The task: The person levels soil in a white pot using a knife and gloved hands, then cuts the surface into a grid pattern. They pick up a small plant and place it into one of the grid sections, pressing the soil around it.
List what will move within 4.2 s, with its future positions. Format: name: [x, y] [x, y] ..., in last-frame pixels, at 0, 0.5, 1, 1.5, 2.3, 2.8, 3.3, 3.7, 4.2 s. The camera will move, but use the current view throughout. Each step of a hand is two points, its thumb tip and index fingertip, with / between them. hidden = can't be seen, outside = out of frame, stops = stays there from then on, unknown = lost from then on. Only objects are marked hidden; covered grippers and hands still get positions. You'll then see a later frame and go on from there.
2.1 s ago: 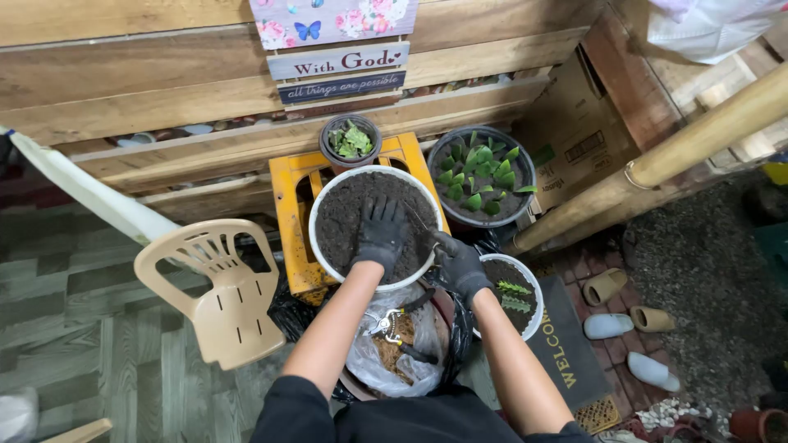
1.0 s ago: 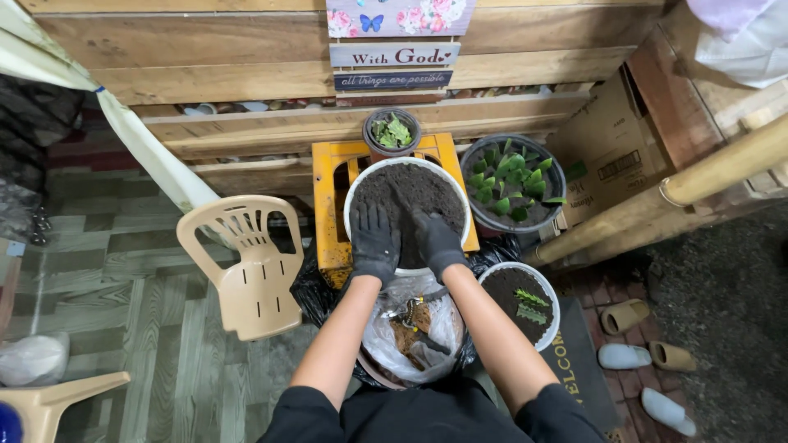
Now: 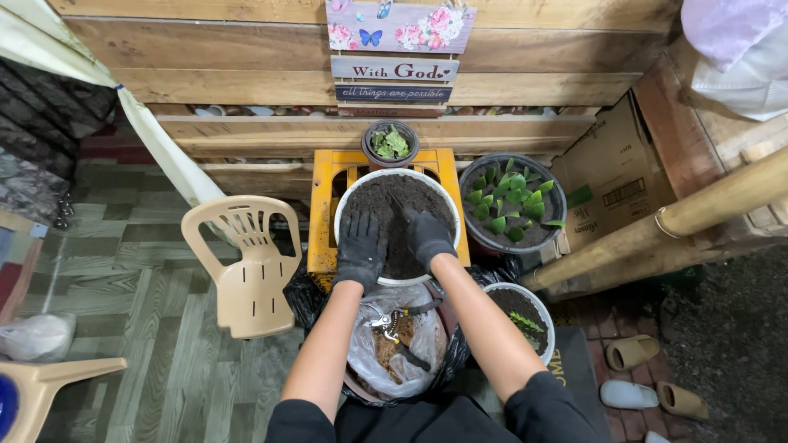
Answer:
knife with orange handle: [405, 212] [404, 219] [399, 212] [401, 197] [439, 213] [432, 227] [431, 245] [438, 250] [477, 264]
left hand: [384, 240]/[372, 215] [382, 240]/[371, 214] [381, 237]/[365, 210] [383, 240]/[366, 211] [383, 241]/[370, 214] [383, 242]/[370, 214] [399, 242]/[409, 222] [428, 242]/[428, 238] [435, 247]/[434, 217]
right hand: [414, 224]/[405, 215] [410, 226]/[400, 216] [405, 219]/[402, 217] [411, 201]/[402, 192] [450, 223]/[439, 212] [441, 244]/[434, 227] [435, 251]/[438, 238] [443, 261]/[441, 245] [480, 278]/[485, 263]

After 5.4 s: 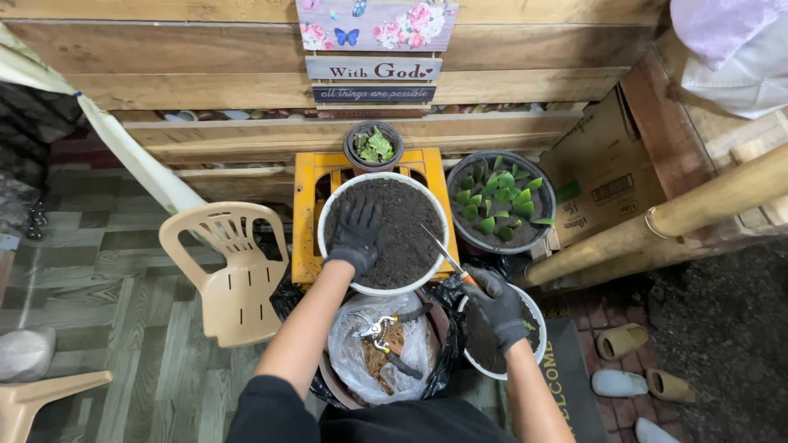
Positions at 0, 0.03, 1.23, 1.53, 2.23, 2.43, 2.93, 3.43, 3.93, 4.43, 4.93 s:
knife with orange handle: [458, 268] [458, 268] [476, 271] [475, 270] [457, 265] [461, 266] [462, 270] [453, 264] [469, 273] [472, 274] [475, 278]
left hand: [391, 236]/[378, 204] [392, 240]/[378, 207] [424, 258]/[430, 235] [418, 270]/[427, 246] [406, 224]/[385, 194] [406, 213]/[389, 183] [422, 214]/[408, 184] [381, 219]/[349, 194] [397, 210]/[371, 182] [400, 206]/[374, 180] [418, 208]/[398, 181]
right hand: [466, 287]/[470, 270] [466, 287]/[469, 270] [479, 285]/[487, 271] [479, 286]/[485, 272] [464, 282]/[467, 267] [467, 283]/[469, 268] [468, 285]/[474, 271] [463, 284]/[466, 272] [475, 289]/[479, 275] [477, 290]/[481, 277] [481, 294]/[485, 280]

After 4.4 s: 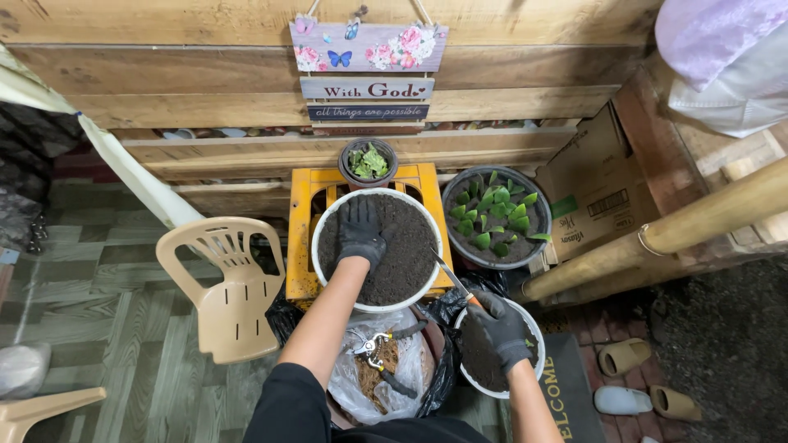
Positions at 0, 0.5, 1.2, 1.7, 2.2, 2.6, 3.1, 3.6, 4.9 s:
knife with orange handle: [465, 292] [468, 296] [412, 264] [375, 241] [380, 233] [390, 230] [411, 232] [381, 240] [404, 267]
left hand: [394, 224]/[369, 198] [411, 227]/[392, 199] [374, 252]/[344, 223] [378, 255]/[335, 222] [379, 252]/[339, 222] [378, 252]/[339, 223] [373, 252]/[338, 224] [372, 252]/[339, 225] [400, 231]/[402, 238]
right hand: [471, 308]/[475, 295] [475, 313]/[479, 299] [419, 281]/[416, 257] [378, 244]/[381, 240] [386, 236]/[390, 232] [395, 233]/[396, 237] [417, 243]/[417, 230] [389, 254]/[387, 238] [413, 282]/[410, 270]

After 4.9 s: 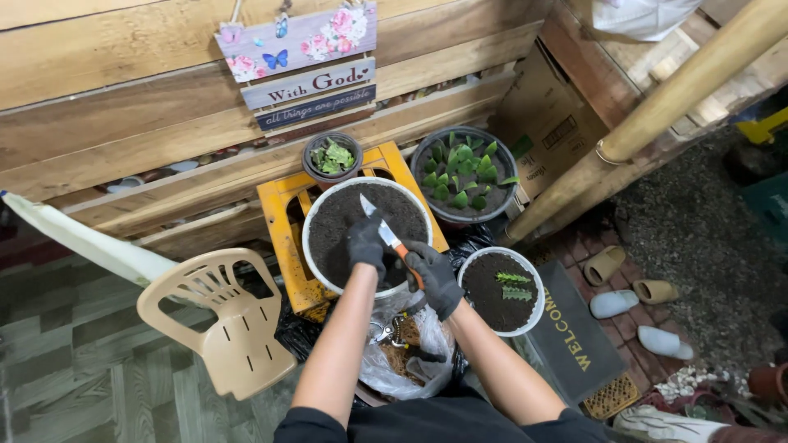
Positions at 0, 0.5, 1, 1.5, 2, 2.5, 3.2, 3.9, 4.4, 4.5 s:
knife with orange handle: [395, 244] [436, 270] [459, 273] [464, 277] [466, 281] [459, 282] [411, 270] [356, 240] [349, 249] [350, 248]
left hand: [379, 215]/[382, 221] [383, 214]/[367, 190] [406, 218]/[395, 193] [417, 240]/[415, 216] [418, 251]/[420, 226] [388, 247]/[375, 218] [361, 236]/[341, 215] [313, 249]/[293, 233] stops
right hand: [408, 255]/[401, 245] [453, 285]/[446, 273] [473, 288]/[467, 277] [479, 291]/[473, 280] [478, 294]/[473, 284] [473, 294]/[467, 284] [424, 285]/[422, 273] [365, 245]/[360, 232] [358, 254]/[353, 240] [358, 254]/[353, 240]

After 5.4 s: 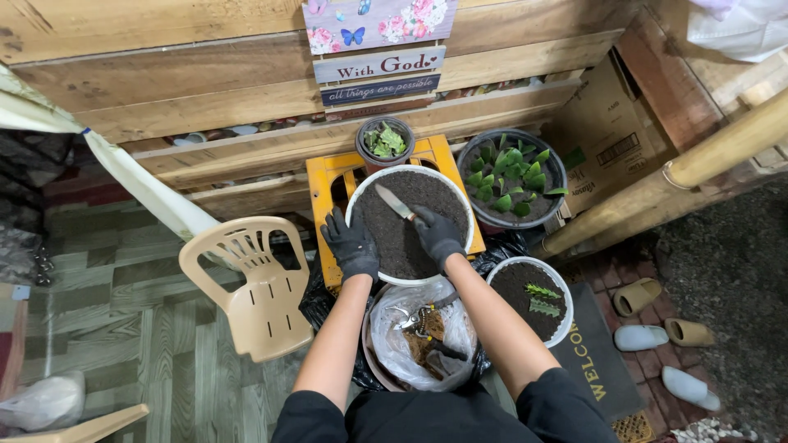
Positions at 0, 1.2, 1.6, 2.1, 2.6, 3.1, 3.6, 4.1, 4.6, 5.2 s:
knife with orange handle: [409, 215] [405, 270] [407, 276] [467, 260] [498, 261] [506, 264] [503, 261] [506, 253] [509, 254] [477, 218]
left hand: [361, 226]/[355, 207] [349, 228]/[337, 212] [348, 228]/[337, 213] [406, 257]/[401, 225] [426, 266]/[432, 236] [460, 256]/[461, 228] [461, 254]/[460, 228] [476, 250]/[470, 219] [483, 232]/[469, 203] [445, 231]/[425, 203]
right hand: [415, 220]/[412, 207] [409, 276]/[405, 258] [413, 282]/[409, 266] [477, 270]/[473, 257] [506, 271]/[502, 260] [515, 272]/[508, 262] [511, 269]/[505, 260] [517, 263]/[514, 253] [521, 265]/[518, 253] [486, 239]/[482, 215]

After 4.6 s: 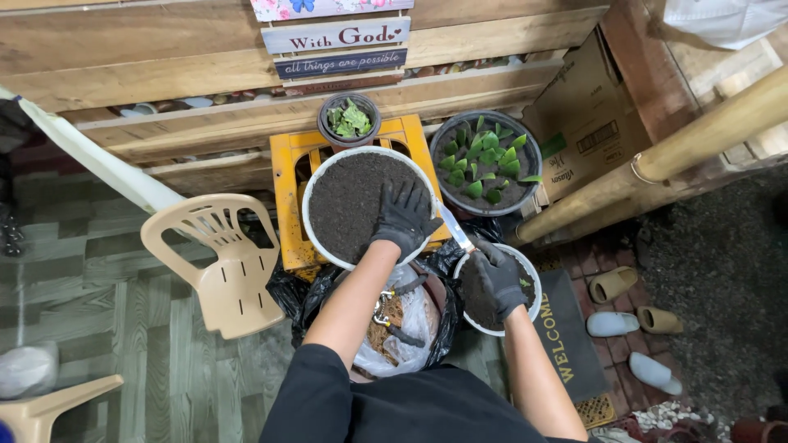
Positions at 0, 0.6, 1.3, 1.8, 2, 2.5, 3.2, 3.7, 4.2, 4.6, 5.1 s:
knife with orange handle: [465, 244] [432, 206] [425, 197] [413, 196] [428, 202] [441, 219] [435, 221] stops
left hand: [438, 220]/[426, 189] [400, 217]/[382, 188] [400, 218]/[383, 188] [400, 216]/[382, 186] [400, 210]/[381, 182] [423, 204]/[409, 174] [373, 190]/[349, 159] [390, 187]/[376, 157] [399, 225]/[401, 195] [395, 242]/[399, 236] [399, 247]/[409, 226]
right hand: [476, 255]/[476, 242] [441, 227]/[437, 203] [436, 220]/[429, 194] [425, 219]/[416, 200] [434, 220]/[427, 198] [446, 237]/[444, 212] [440, 240]/[437, 213] [440, 240]/[437, 212] [440, 243]/[437, 217] [439, 242]/[439, 218] [435, 238]/[434, 215]

